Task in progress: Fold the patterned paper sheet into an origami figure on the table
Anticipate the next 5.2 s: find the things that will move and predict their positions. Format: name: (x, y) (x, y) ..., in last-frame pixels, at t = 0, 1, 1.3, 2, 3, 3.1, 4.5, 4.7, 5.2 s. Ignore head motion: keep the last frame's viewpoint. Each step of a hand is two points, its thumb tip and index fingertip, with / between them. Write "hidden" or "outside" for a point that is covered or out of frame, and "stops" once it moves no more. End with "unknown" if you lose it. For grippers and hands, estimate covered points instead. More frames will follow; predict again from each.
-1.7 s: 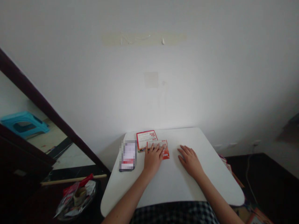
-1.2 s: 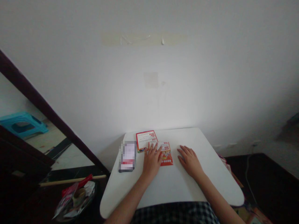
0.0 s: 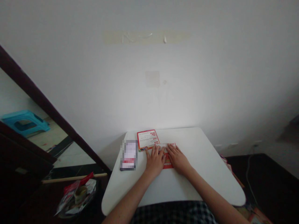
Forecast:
left hand: (165, 156)/(165, 148) (165, 156)/(166, 147) (164, 156)/(162, 146) (162, 158)/(163, 151) (161, 167)/(163, 160) (160, 167)/(163, 159) (157, 156)/(159, 153) (157, 156)/(159, 153) (156, 156)/(160, 151)
right hand: (170, 156)/(165, 148) (173, 156)/(167, 148) (172, 155)/(169, 146) (176, 155)/(173, 145) (178, 164)/(172, 159) (178, 162)/(173, 159) (174, 155)/(173, 151) stops

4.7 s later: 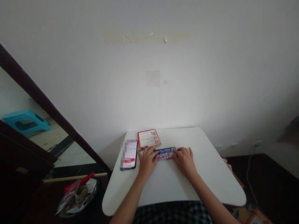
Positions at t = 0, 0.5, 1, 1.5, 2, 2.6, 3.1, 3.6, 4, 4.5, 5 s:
left hand: (157, 156)/(160, 153) (157, 156)/(160, 151) (156, 156)/(160, 151) (157, 156)/(160, 150) (157, 156)/(160, 150) (156, 155)/(160, 150) (157, 156)/(161, 151) (164, 161)/(162, 153) (168, 163)/(169, 156) (168, 162)/(169, 151) (168, 162)/(169, 150)
right hand: (174, 155)/(173, 151) (174, 155)/(173, 150) (174, 155)/(173, 151) (174, 155)/(173, 150) (174, 155)/(173, 150) (174, 155)/(173, 150) (174, 155)/(174, 150) (175, 153)/(172, 147) (174, 147)/(171, 143) (174, 145)/(174, 141) (176, 153)/(175, 152)

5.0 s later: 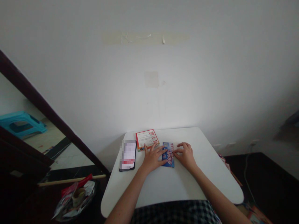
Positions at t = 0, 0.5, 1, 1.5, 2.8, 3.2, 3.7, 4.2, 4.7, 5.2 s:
left hand: (167, 162)/(168, 150) (167, 162)/(168, 151) (168, 160)/(168, 149) (167, 157)/(167, 149) (164, 154)/(167, 148) (166, 156)/(167, 148) (167, 159)/(167, 149) stops
right hand: (174, 153)/(174, 152) (174, 145)/(174, 145) (175, 142)/(174, 142) (172, 145)/(171, 143) (176, 162)/(174, 156) (176, 163)/(175, 156) (176, 158)/(175, 158) (173, 148)/(172, 149) (172, 142)/(171, 142) (173, 139)/(172, 139)

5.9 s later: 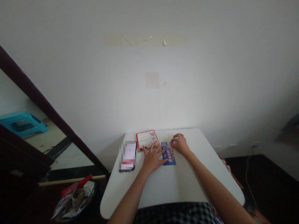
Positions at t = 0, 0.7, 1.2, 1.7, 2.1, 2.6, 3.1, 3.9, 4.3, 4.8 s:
right hand: (172, 143)/(172, 143) (175, 156)/(174, 156) (177, 164)/(176, 164) (177, 163)/(176, 163) (175, 158)/(175, 159) (173, 148)/(172, 148) (171, 142)/(171, 142) (172, 141)/(171, 142) (172, 143)/(171, 144) (173, 151)/(172, 150)

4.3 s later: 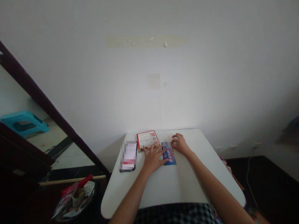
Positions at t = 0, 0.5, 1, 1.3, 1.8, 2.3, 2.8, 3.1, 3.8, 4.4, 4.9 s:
red and blue patterned paper sheet: (169, 153) (169, 154) (169, 153) (169, 153) (168, 152) (168, 148) (168, 147) (168, 148) (168, 146) (171, 147) (171, 149)
right hand: (173, 144)/(172, 144) (174, 152)/(173, 151) (176, 161)/(175, 160) (177, 164)/(176, 165) (177, 162)/(172, 153) (169, 153)/(170, 148) (169, 156)/(168, 147) (169, 155)/(168, 148) (172, 152)/(168, 143) (178, 146)/(178, 146) (180, 154)/(175, 149)

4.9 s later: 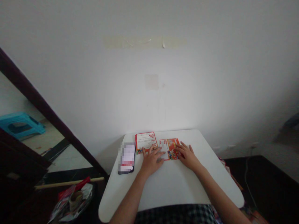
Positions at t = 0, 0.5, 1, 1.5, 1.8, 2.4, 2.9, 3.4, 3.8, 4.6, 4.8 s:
left hand: (163, 160)/(166, 153) (166, 163)/(165, 154) (165, 158)/(165, 155) (165, 159)/(162, 154) (162, 153)/(160, 145) (163, 154)/(165, 151) (162, 154)/(164, 149) stops
right hand: (179, 155)/(174, 150) (176, 163)/(174, 152) (176, 162)/(175, 152) (181, 153)/(180, 151) (179, 150)/(180, 150) (178, 150)/(179, 146) stops

